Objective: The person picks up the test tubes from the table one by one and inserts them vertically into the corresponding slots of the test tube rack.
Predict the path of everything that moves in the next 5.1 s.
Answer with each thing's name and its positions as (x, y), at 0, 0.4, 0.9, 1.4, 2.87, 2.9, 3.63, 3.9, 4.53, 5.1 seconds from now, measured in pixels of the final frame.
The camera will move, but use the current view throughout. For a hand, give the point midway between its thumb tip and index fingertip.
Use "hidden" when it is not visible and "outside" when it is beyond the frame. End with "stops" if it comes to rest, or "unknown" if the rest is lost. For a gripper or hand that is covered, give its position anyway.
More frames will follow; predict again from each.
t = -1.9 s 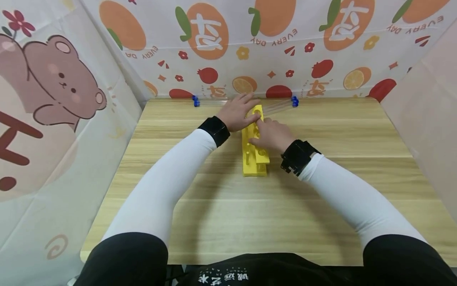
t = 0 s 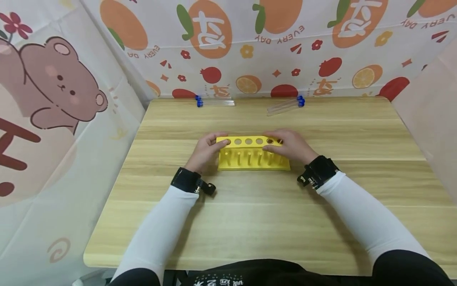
clear test tube with blue cap: (286, 109) (286, 109) (286, 109) (286, 109) (300, 119) (300, 119) (311, 111) stops
right hand: (251, 142) (252, 142) (252, 142) (258, 131) (287, 122) (287, 121) (303, 105) (303, 104) (304, 104) (310, 99)

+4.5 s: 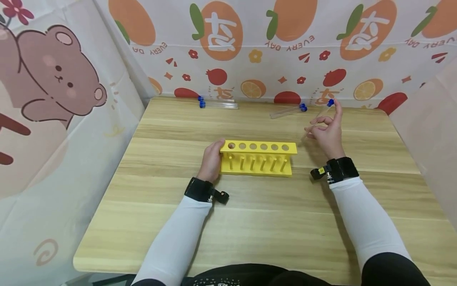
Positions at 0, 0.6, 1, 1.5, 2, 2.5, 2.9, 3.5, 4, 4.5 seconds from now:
clear test tube with blue cap: (317, 119) (319, 117) (296, 118) (254, 125) (237, 129) (232, 142) (231, 147) stops
right hand: (311, 112) (318, 107) (296, 105) (248, 114) (227, 118) (220, 130) (219, 136) stops

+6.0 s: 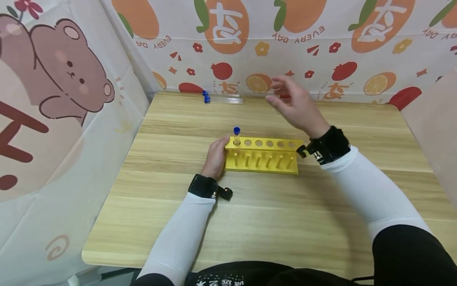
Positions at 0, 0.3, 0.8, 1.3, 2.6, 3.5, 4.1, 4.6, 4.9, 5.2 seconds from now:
clear test tube with blue cap: (295, 108) (295, 108) (295, 108) (295, 108) (320, 111) (313, 110) (314, 114) (323, 112) (315, 123) (312, 128)
right hand: (257, 89) (268, 87) (284, 110) (277, 115) (304, 110) (299, 99) (303, 95) (310, 93) (302, 105) (300, 111)

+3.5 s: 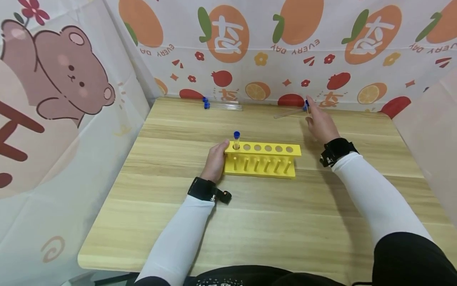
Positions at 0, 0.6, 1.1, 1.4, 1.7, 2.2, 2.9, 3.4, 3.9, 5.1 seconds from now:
clear test tube with blue cap: (309, 116) (310, 119) (316, 117) (306, 127) (303, 132) (299, 137) (294, 146) (291, 151) stops
right hand: (296, 106) (299, 103) (307, 100) (299, 111) (297, 117) (291, 123) (287, 132) (284, 139) (284, 140) (281, 141)

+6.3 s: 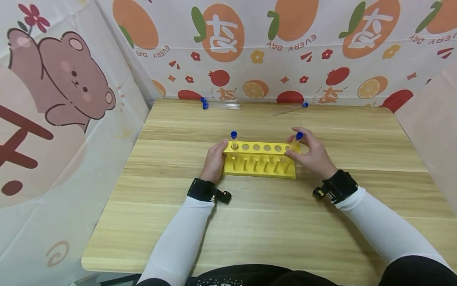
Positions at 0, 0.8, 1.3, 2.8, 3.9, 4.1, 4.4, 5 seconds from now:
clear test tube with blue cap: (291, 110) (291, 110) (291, 110) (302, 121) (302, 119) (300, 119) (298, 112) (300, 108)
right hand: (278, 140) (283, 107) (274, 112) (275, 120) (289, 115) (285, 112) (285, 106) (288, 98)

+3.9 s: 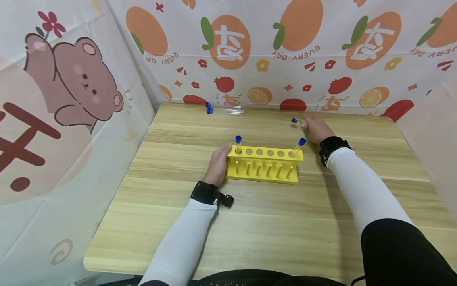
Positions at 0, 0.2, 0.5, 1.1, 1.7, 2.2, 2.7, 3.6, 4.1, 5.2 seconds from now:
clear test tube with blue cap: (306, 126) (303, 126) (302, 119) (305, 116) (312, 109) (307, 115) (298, 125) (287, 142) (285, 145) (284, 152)
right hand: (292, 122) (288, 118) (288, 113) (292, 105) (303, 98) (299, 103) (289, 113) (278, 127) (275, 129) (274, 139)

